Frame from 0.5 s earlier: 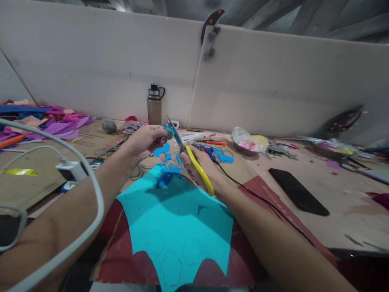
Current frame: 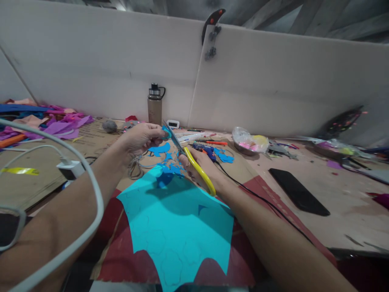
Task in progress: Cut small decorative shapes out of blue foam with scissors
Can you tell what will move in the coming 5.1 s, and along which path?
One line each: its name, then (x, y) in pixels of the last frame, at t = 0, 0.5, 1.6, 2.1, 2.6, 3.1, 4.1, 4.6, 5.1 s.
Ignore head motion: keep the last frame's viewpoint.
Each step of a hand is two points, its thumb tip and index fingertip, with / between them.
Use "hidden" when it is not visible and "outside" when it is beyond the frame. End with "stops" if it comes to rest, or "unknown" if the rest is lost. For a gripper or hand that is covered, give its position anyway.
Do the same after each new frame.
yellow and red handled scissors: (186, 152) hidden (186, 154) (194, 146) (214, 133) (203, 137) (213, 136) (217, 138) (199, 145)
small blue foam piece: (167, 131) (165, 131) (164, 133) (164, 132) (181, 144) (183, 151) (187, 149) (190, 143) (177, 134)
left hand: (168, 135)/(162, 136) (167, 136)/(161, 137) (165, 138)/(157, 136) (166, 135)/(157, 134) (185, 147)/(179, 149) (191, 159)/(183, 160) (191, 149)/(187, 154) (193, 144)/(186, 149) (178, 135)/(174, 137)

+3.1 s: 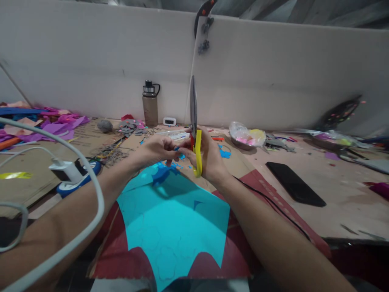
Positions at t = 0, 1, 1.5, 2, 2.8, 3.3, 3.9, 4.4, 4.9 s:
yellow and red handled scissors: (196, 134) (206, 132) (210, 134) (192, 141) (183, 147) stops
small blue foam piece: (177, 148) (181, 146) (183, 140) (170, 132) (166, 130) stops
left hand: (185, 156)/(177, 158) (185, 147)/(181, 151) (186, 141)/(180, 146) (171, 132)/(167, 135) (166, 131)/(166, 131) (166, 131)/(166, 132) (165, 131)/(165, 131) stops
right hand: (177, 148)/(185, 131) (184, 143)/(196, 131) (187, 140)/(199, 132) (179, 145)/(184, 141) (172, 154)/(174, 153) unknown

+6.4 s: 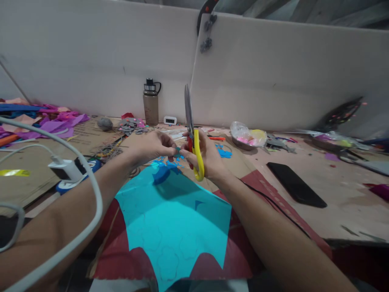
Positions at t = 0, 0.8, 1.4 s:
yellow and red handled scissors: (193, 135) (202, 132) (182, 147)
small blue foam piece: (178, 150) (183, 141) (169, 127)
left hand: (177, 153)/(174, 156) (185, 139)/(178, 144) (169, 125)/(166, 127)
right hand: (177, 151)/(183, 136) (184, 140)/(192, 130) (170, 153)/(175, 150)

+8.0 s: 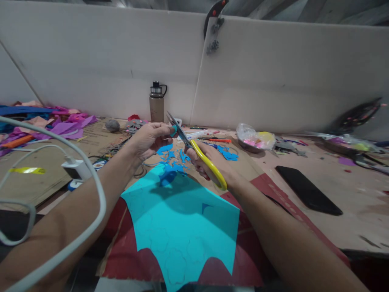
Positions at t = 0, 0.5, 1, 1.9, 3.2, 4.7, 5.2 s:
yellow and red handled scissors: hidden hidden hidden (206, 136) (193, 148) (193, 150) (203, 137)
small blue foam piece: (174, 131) (174, 130) (172, 132) (178, 131) (175, 136) (174, 137) (183, 136)
left hand: (176, 131)/(172, 131) (176, 131)/(172, 131) (172, 132)/(168, 133) (180, 130)/(177, 132) (176, 138)/(169, 138) (175, 140)/(170, 139) (185, 135)/(180, 136)

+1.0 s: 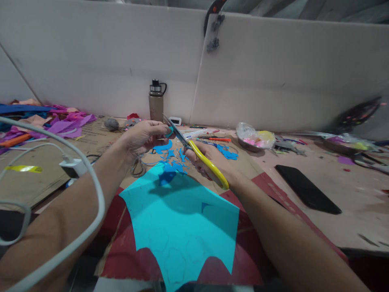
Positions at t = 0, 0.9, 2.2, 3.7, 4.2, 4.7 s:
yellow and red handled scissors: hidden (205, 134) (193, 147) (193, 148) (202, 136) (211, 132)
small blue foam piece: (171, 131) (177, 129) (174, 134) (173, 135) (182, 134) (190, 138)
left hand: (171, 131)/(167, 131) (179, 129)/(176, 130) (175, 137)/(168, 136) (174, 139)/(169, 137) (184, 134)/(180, 135) (193, 138)/(187, 140)

